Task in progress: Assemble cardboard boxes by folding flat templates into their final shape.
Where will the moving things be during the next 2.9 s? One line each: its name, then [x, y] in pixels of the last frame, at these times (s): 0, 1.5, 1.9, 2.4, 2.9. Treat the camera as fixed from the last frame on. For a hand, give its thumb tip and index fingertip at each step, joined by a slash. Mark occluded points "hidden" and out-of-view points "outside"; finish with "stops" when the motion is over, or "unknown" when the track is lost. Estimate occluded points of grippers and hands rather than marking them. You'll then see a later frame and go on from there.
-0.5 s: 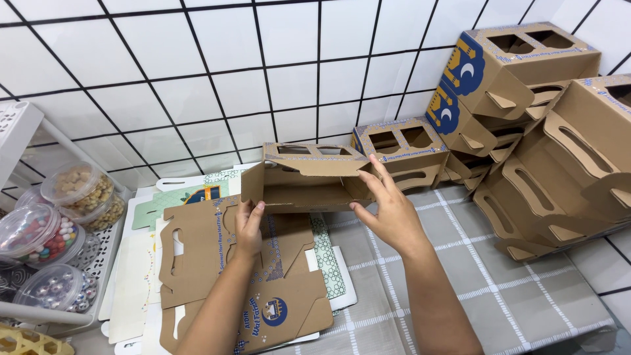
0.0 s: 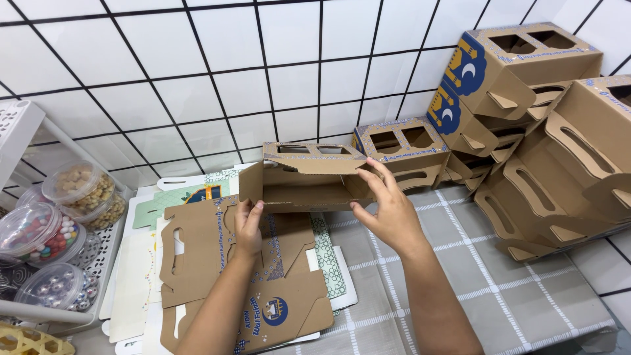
left hand: [257, 210]/[257, 195] [242, 203]/[253, 198] [264, 198]/[247, 176] [264, 202]/[262, 188] [263, 207]/[267, 182]
right hand: [354, 208]/[358, 175] [343, 187]/[390, 144] [348, 188]/[365, 156] [358, 183]/[359, 161] [343, 193]/[355, 178]

